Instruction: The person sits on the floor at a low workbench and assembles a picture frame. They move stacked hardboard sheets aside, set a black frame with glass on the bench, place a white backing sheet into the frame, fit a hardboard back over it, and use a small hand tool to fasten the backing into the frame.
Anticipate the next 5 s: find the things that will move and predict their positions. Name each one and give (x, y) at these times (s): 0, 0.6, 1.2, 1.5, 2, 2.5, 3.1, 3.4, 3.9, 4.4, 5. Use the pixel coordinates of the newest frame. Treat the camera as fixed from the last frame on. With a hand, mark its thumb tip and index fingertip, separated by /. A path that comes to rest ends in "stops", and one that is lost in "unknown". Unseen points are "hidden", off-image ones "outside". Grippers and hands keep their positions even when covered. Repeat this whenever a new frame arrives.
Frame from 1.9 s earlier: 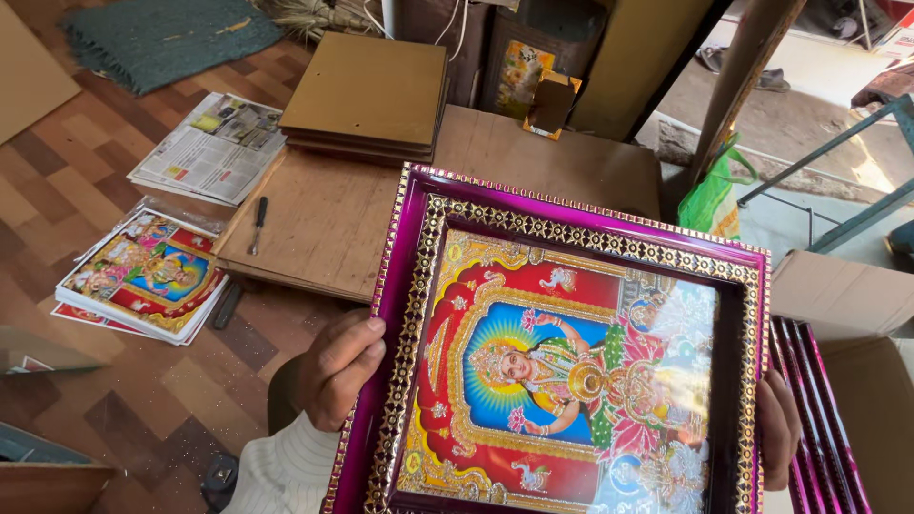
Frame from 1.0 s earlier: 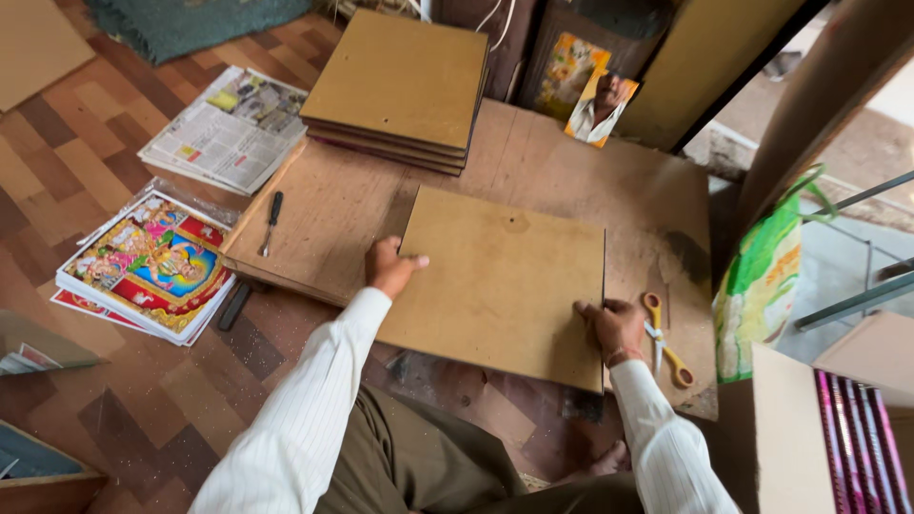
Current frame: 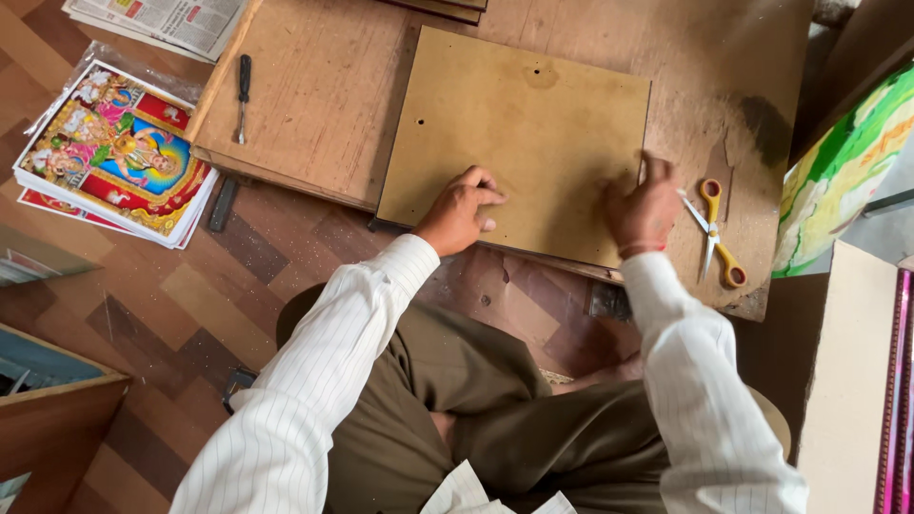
left hand: (489, 228)/(504, 201) (491, 239)/(511, 194) (481, 212)/(504, 190) (482, 216)/(503, 193) (488, 211)/(504, 191) (488, 213)/(500, 196) (499, 210)/(502, 201) (496, 209)/(499, 200) (498, 210)/(498, 199) (476, 202)/(487, 191) (481, 199)/(492, 191)
right hand: (597, 182)/(633, 159) (531, 238)/(554, 205) (447, 275)/(447, 266) (452, 276)/(450, 262) (448, 286)/(449, 282) (462, 287)/(459, 281) (520, 208)/(516, 195) (511, 212)/(516, 198) (540, 226)/(541, 216) (504, 218)/(504, 210) (511, 222)/(505, 222)

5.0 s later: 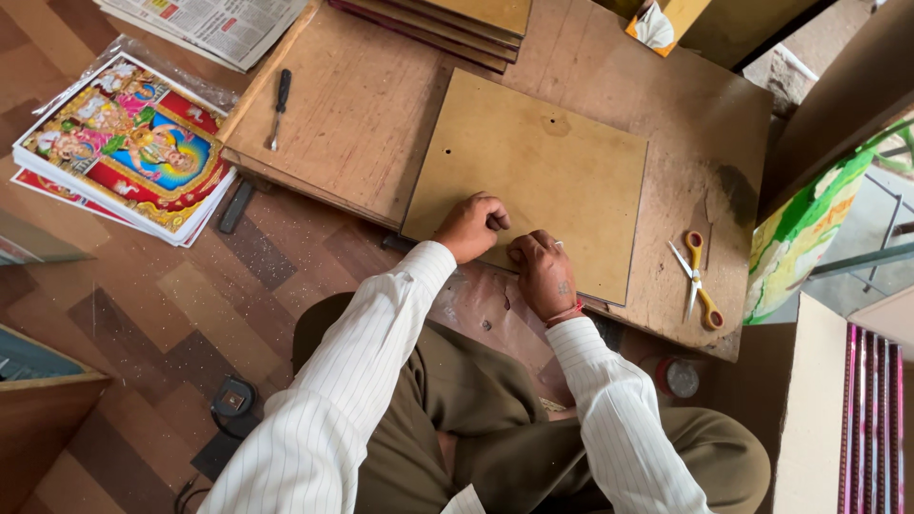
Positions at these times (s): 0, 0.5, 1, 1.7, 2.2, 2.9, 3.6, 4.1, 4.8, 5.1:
black-handled screwdriver: (280, 109) (280, 109) (280, 109) (280, 109) (280, 109) (280, 109) (563, 193) (604, 266) (538, 235) (533, 239)
left hand: (490, 230)/(501, 223) (491, 231)/(502, 224) (491, 236)/(500, 233) (500, 249)/(500, 240) (508, 250)/(507, 240) (509, 250)/(505, 249) (506, 249)/(503, 241) stops
right hand: (520, 253)/(514, 252) (513, 250)/(515, 243) (515, 251)/(515, 243) (549, 302)/(545, 294) (554, 344)/(556, 337) (248, 158)/(257, 121) (552, 227)/(545, 203) (574, 264)/(590, 232) (547, 237)/(567, 191) (541, 242)/(558, 197)

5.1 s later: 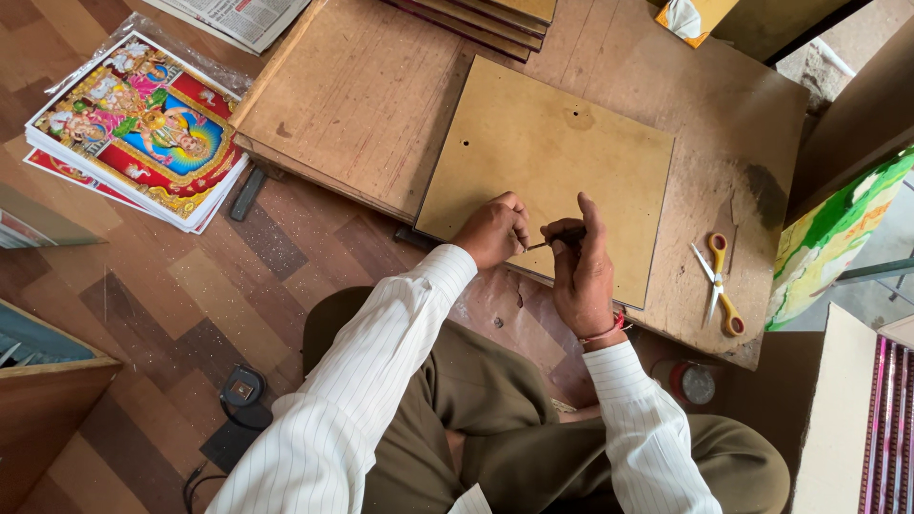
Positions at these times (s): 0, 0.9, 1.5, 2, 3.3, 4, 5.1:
right hand: (562, 242)/(583, 196) (556, 242)/(589, 205) (559, 238)/(581, 219) (560, 246)/(588, 239) (563, 245)/(581, 229) (559, 239)/(587, 230) (557, 247)/(580, 211)

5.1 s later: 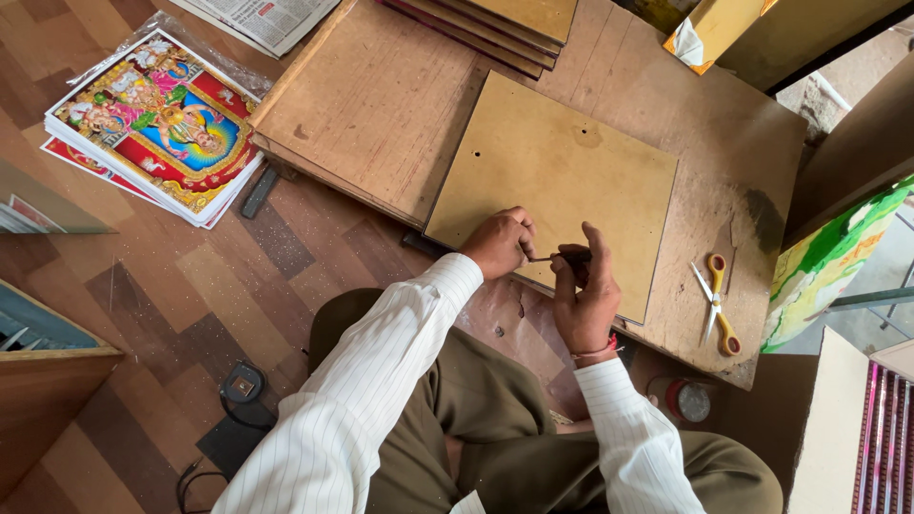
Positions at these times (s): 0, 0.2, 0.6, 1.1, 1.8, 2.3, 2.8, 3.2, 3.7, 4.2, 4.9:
black-handled screwdriver: (563, 257) (561, 257) (562, 259) (563, 261) (562, 259) (569, 261) (562, 259) (566, 261) (563, 278) stops
right hand: (562, 260)/(587, 226) (567, 261)/(585, 225) (558, 257)/(584, 232) (563, 262)/(586, 239) (566, 259)/(588, 228) (560, 254)/(586, 255) (558, 260)/(572, 244) (552, 251)/(576, 264) (563, 283)/(566, 273) (561, 281)/(560, 275) (558, 289)/(557, 276)

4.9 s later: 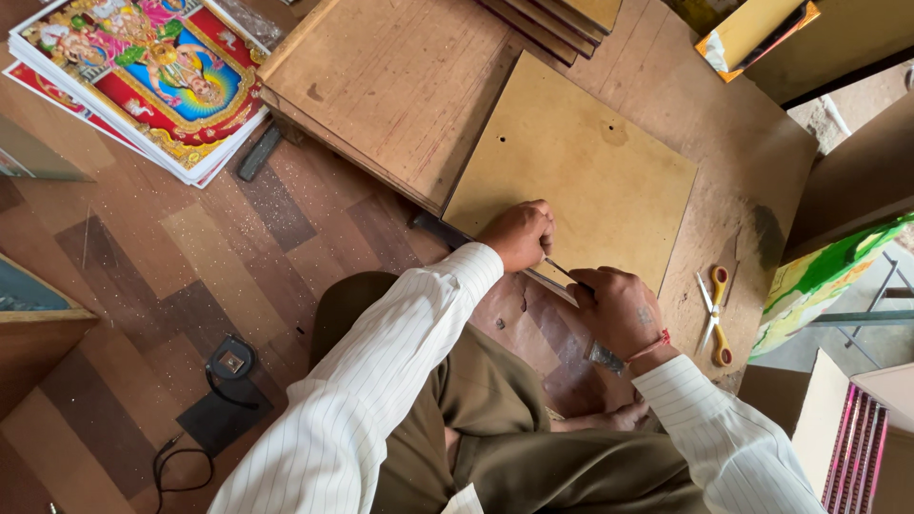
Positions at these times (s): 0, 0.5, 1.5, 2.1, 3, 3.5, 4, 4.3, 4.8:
black-handled screwdriver: (574, 278) (574, 281) (581, 274) (584, 277) (580, 231) (593, 250) (582, 264) stops
left hand: (536, 246)/(540, 251) (535, 250)/(542, 253) (535, 251)/(545, 258) (536, 250)/(545, 259) (551, 263)/(548, 254) (551, 256)/(559, 251) (531, 248)/(540, 247) stops
right hand: (571, 289)/(571, 275) (572, 290)/(571, 277) (575, 279)/(582, 267) (582, 268)/(577, 279) (579, 208)/(589, 197) (593, 234)/(610, 240) (584, 258)/(600, 249) (582, 256)/(607, 233) (575, 249)/(596, 242)

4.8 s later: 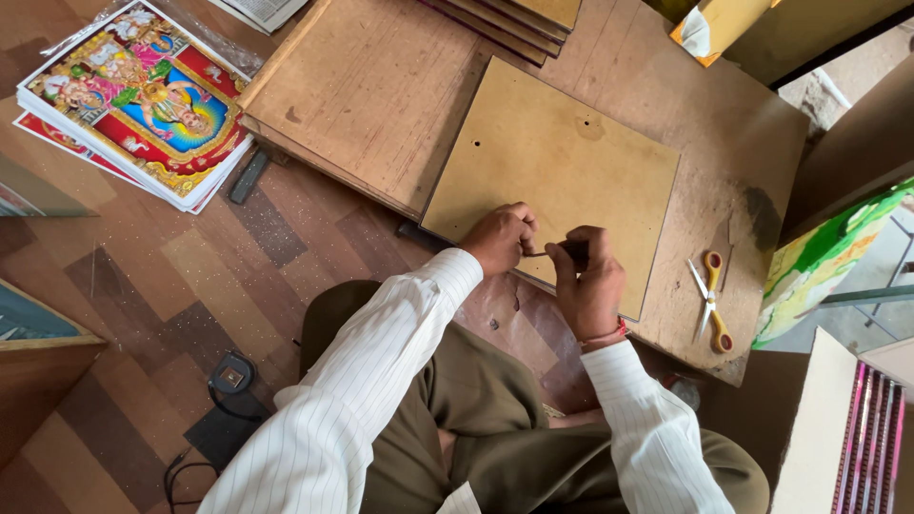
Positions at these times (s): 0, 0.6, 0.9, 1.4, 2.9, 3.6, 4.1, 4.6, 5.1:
right hand: (553, 244)/(573, 236) (565, 252)/(584, 239) (562, 261)/(576, 258) (563, 254)/(598, 229) (548, 250)/(557, 235) (558, 246)/(568, 239) stops

